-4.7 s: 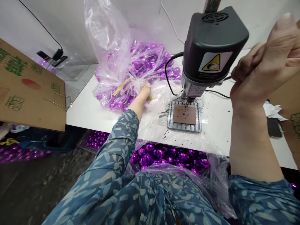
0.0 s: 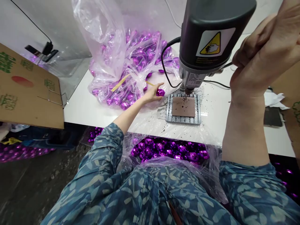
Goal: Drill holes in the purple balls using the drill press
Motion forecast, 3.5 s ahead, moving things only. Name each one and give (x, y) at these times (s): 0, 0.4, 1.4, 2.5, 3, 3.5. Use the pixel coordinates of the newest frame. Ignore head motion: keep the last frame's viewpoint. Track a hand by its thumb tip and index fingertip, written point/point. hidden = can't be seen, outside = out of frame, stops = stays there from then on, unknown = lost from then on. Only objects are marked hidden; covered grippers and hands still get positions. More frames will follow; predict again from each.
drill press feed lever: hidden (227, 65) (227, 67) (227, 67) (223, 73) (222, 76)
shiny purple ball: (160, 92) (169, 95) (184, 104) stops
left hand: (160, 98)/(162, 88) (169, 91)/(167, 93) (185, 109)/(183, 99) stops

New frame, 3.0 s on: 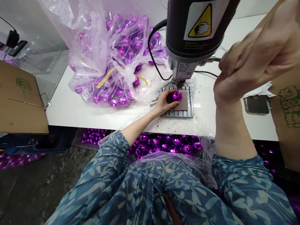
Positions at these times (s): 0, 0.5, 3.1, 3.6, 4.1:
drill press feed lever: (216, 60) (214, 64) hidden (221, 48) hidden
shiny purple ball: (136, 81) (136, 81) hidden (151, 83) (163, 98)
left hand: (179, 102)/(176, 92) (179, 102)/(176, 92) (148, 89)/(150, 87) (154, 86)/(154, 79) (162, 89)/(166, 94)
right hand: (269, 12)/(233, 60) (243, 66)/(233, 87) unknown

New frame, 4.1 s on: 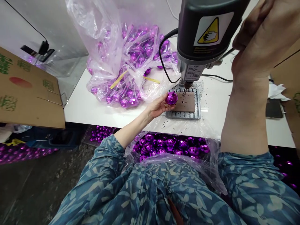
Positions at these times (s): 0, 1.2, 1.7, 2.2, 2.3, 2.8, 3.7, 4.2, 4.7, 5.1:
drill press feed lever: hidden hidden hidden (226, 57) (224, 61) (222, 67) (228, 53) (231, 51) (231, 47) (231, 46)
shiny purple ball: (172, 98) (183, 98) (185, 99) (185, 99) (185, 98) (184, 99) (182, 101) hidden hidden hidden
left hand: (170, 91)/(173, 96) (185, 105)/(181, 93) (187, 105)/(184, 94) (187, 104)/(182, 95) (188, 104)/(182, 95) (188, 104)/(182, 95) (186, 105)/(179, 96) (160, 92)/(163, 92) (152, 75)/(153, 70) (159, 74)/(159, 76)

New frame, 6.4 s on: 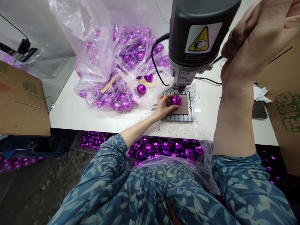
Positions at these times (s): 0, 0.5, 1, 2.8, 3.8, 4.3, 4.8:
drill press feed lever: (217, 59) (215, 64) (212, 72) (217, 61) (216, 63) (216, 63) (213, 70)
shiny purple ball: (142, 89) (142, 89) (142, 89) (152, 86) (176, 100) (178, 101) (178, 102)
left hand: (178, 106)/(174, 97) (180, 107)/(176, 97) (180, 107)/(176, 98) (152, 84)/(151, 82) (178, 105)/(173, 95) (180, 108)/(176, 97) (180, 108)/(177, 97)
right hand: outside/(251, 17) outside/(243, 51) (246, 69)/(233, 87) outside/(245, 33) outside/(249, 34) outside/(248, 33) (259, 56)/(238, 84)

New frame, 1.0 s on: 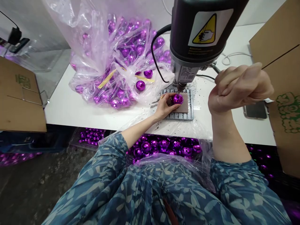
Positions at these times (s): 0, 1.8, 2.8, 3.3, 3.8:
drill press feed lever: (216, 69) (222, 56) (220, 59) (221, 58) (218, 67)
shiny purple ball: (141, 86) (152, 83) (176, 97) (178, 99) (178, 99)
left hand: (180, 105)/(176, 95) (152, 81)/(151, 78) (178, 103)/(173, 93) (180, 106)/(176, 94) (180, 106)/(177, 95)
right hand: (255, 66)/(237, 85) outside/(255, 25) outside/(261, 26) outside/(259, 25) (272, 50)/(243, 82)

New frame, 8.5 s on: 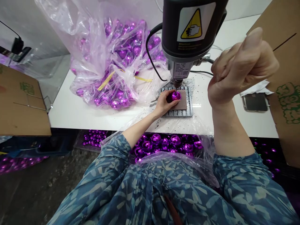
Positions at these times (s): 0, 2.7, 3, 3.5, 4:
drill press feed lever: (209, 61) (213, 48) (212, 51) stops
shiny purple ball: hidden hidden (151, 87) (168, 95) (176, 96)

